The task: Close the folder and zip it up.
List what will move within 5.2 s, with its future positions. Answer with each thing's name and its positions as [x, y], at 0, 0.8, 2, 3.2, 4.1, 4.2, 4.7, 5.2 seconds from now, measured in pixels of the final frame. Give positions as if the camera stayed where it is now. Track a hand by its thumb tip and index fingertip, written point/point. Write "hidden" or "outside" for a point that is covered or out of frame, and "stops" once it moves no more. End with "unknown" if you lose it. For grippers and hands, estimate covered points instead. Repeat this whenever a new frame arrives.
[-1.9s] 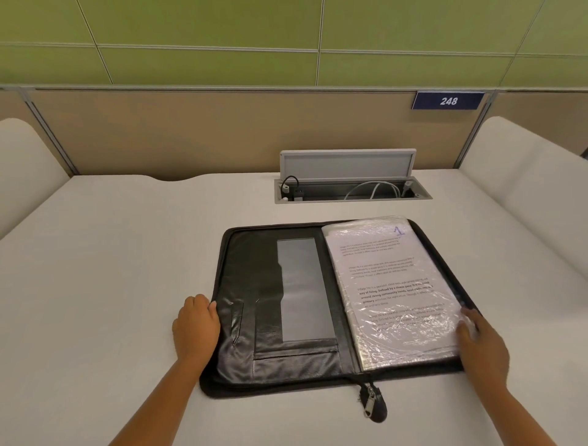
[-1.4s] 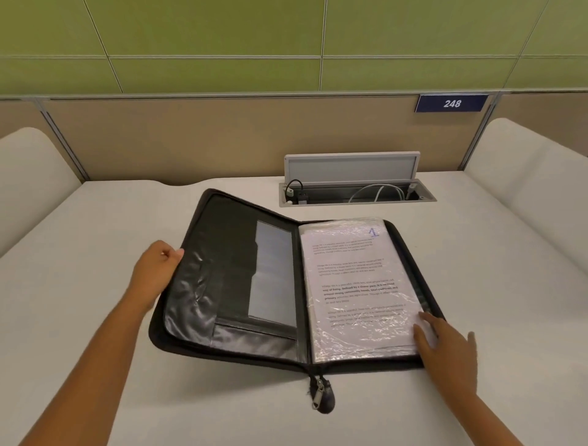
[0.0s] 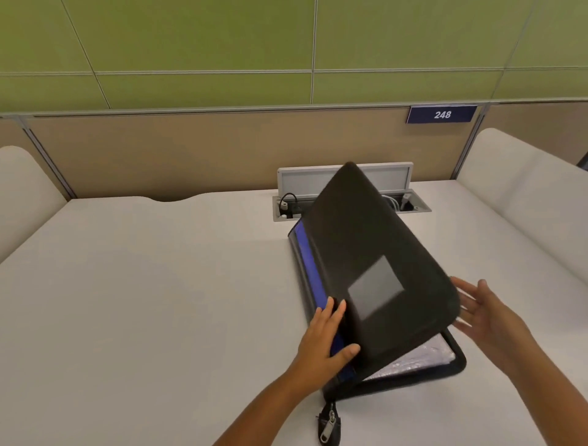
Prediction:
black zip folder with blue stripe: [369, 280] [380, 303] [377, 305] [380, 304] [375, 301] [372, 301] [367, 305] [367, 304]
left hand: [361, 344]/[343, 300] [337, 388]/[326, 340] [304, 405]/[311, 388] [305, 400]/[306, 381] [295, 356]/[278, 342] [300, 338]/[278, 325] [311, 284]/[280, 280] [314, 261]/[287, 252]
right hand: [485, 281]/[447, 278] [336, 407]/[342, 406] [365, 406]/[379, 418] [473, 365]/[482, 376] [442, 306]/[447, 309] [438, 303]/[444, 305] [420, 274]/[427, 274] [402, 248]/[410, 251]

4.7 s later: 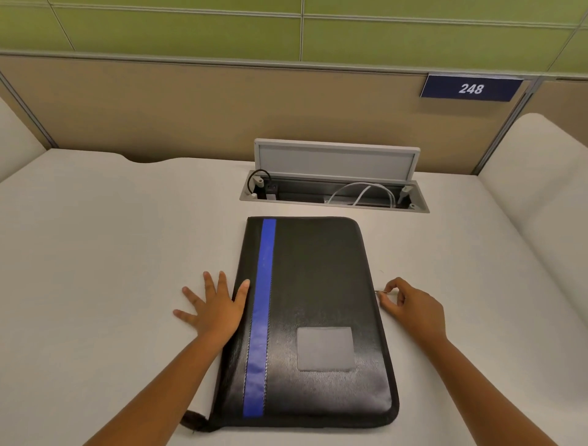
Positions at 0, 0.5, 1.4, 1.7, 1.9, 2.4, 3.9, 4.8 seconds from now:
black zip folder with blue stripe: [305, 315] [308, 313] [311, 307] [309, 307] [309, 305] [309, 303] [303, 316] [109, 300]
left hand: [246, 280]/[220, 269] [253, 256]/[237, 238] [250, 252]/[235, 231] [251, 253]/[237, 232] [250, 252]/[234, 232] [251, 253]/[239, 234] [243, 326]/[230, 302] [33, 284]/[41, 275]
right hand: [379, 290]/[387, 292] [371, 254]/[380, 259] [346, 217]/[342, 218] [329, 216]/[326, 217] [328, 211]/[326, 210] [302, 208]/[302, 208] [351, 332]/[370, 307] [167, 312]/[175, 296]

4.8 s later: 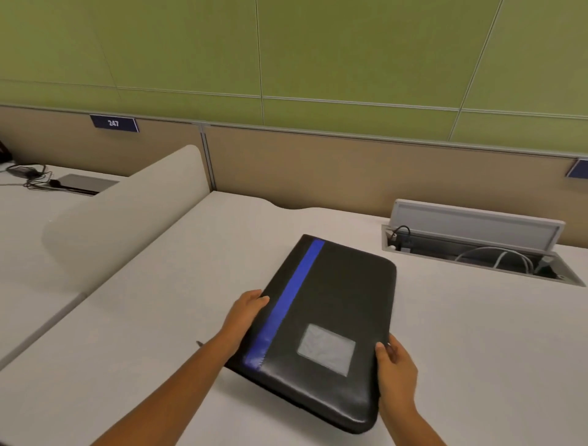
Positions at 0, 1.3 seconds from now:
black zip folder with blue stripe: [319, 322] [235, 295]
left hand: [263, 298]/[258, 292] [285, 347]/[281, 325]
right hand: [374, 341]/[373, 328] [343, 355]/[337, 335]

